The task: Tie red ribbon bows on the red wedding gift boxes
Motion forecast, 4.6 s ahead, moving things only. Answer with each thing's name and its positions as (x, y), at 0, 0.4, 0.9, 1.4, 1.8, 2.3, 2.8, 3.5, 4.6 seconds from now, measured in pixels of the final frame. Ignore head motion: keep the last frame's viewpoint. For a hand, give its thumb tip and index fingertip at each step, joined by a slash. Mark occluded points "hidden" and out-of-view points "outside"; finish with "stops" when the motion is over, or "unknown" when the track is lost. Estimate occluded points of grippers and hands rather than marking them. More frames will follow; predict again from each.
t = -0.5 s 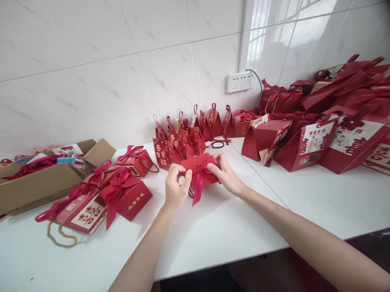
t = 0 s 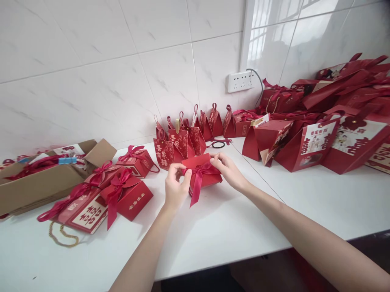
left hand: (189, 170)/(185, 170) (185, 167)/(183, 174) (184, 166)/(182, 171) (185, 166)/(183, 172) (183, 166)/(182, 171) (186, 169)/(184, 175) (188, 170)/(186, 176) (196, 170)/(184, 160) (194, 169)/(181, 160)
right hand: (210, 158)/(215, 165) (208, 161)/(213, 168) (210, 160)/(215, 167) (211, 160)/(215, 166) (211, 160)/(216, 166) (204, 163)/(211, 154) (203, 168)/(208, 152) (209, 161)/(209, 157) (223, 184)/(231, 183)

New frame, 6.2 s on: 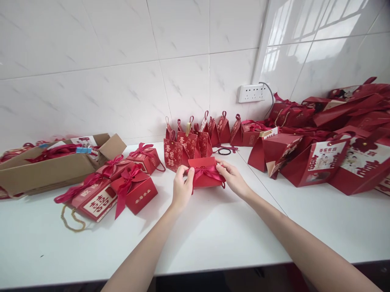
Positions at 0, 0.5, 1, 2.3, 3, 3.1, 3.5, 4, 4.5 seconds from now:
red gift box with ribbon bow: (205, 173) (205, 173) (206, 173) (206, 172) (216, 160) (218, 159) (219, 158) (208, 169) (205, 171)
left hand: (192, 168)/(191, 176) (192, 168)/(187, 181) (191, 169)/(188, 179) (199, 177)/(191, 173) (198, 172)/(195, 179) (202, 174)/(199, 183) (187, 169)/(187, 178) (198, 176)/(197, 177) (213, 189)/(215, 190)
right hand: (216, 164)/(218, 174) (217, 162)/(219, 171) (208, 192)/(212, 157) (212, 186)/(216, 154) (215, 173)/(229, 145) (215, 172)/(229, 145) (217, 172)/(232, 144) (211, 184)/(220, 151) (208, 188)/(216, 154)

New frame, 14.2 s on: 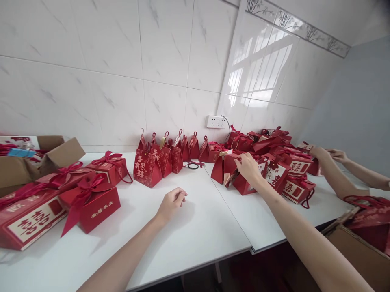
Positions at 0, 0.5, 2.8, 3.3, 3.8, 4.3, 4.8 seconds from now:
red gift box with cartoon wedding couple and strap handle: (230, 169) (226, 168) (186, 203) (189, 206) (192, 204) (192, 206) (195, 211)
left hand: (184, 193)/(186, 198) (184, 193)/(186, 198) (180, 187)/(177, 187) (182, 188)/(181, 195) unknown
right hand: (236, 159)/(236, 160) (237, 158)/(235, 160) (190, 186)/(191, 180) (197, 187)/(195, 183) (197, 187)/(198, 183) (194, 184)/(196, 182) (210, 201)/(215, 186)

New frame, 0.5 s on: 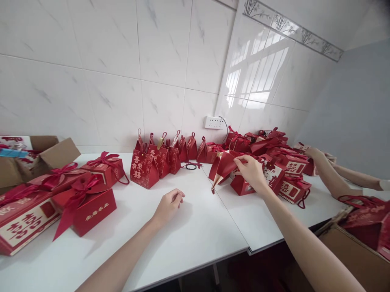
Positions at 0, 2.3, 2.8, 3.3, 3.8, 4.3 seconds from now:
red gift box with cartoon wedding couple and strap handle: (224, 169) (183, 204) (186, 207) (190, 205) (189, 207) (192, 212)
left hand: (182, 194)/(184, 199) (177, 187)/(174, 188) (180, 189)/(178, 196) unknown
right hand: (234, 159)/(233, 160) (187, 187)/(189, 181) (195, 188)/(193, 183) (195, 188)/(196, 184) (191, 185)/(193, 183) (208, 202)/(213, 187)

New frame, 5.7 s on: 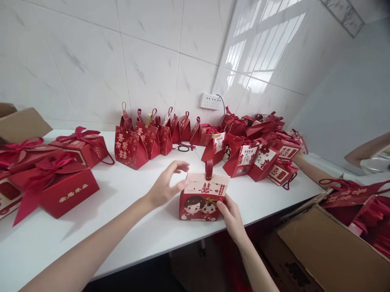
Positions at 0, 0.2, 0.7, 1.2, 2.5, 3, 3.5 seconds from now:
red gift box with cartoon wedding couple and strap handle: (203, 200) (202, 198) (202, 205) (215, 215) stops
left hand: (189, 179)/(191, 168) (208, 167)/(204, 166) (215, 157)/(210, 162) (214, 154)/(210, 159) (215, 155)/(210, 160) (217, 161)/(210, 168) (220, 165)/(211, 169)
right hand: (217, 198)/(210, 190) (217, 197)/(210, 189) (220, 200)/(211, 193) (238, 205)/(220, 200) (239, 206)/(225, 195) stops

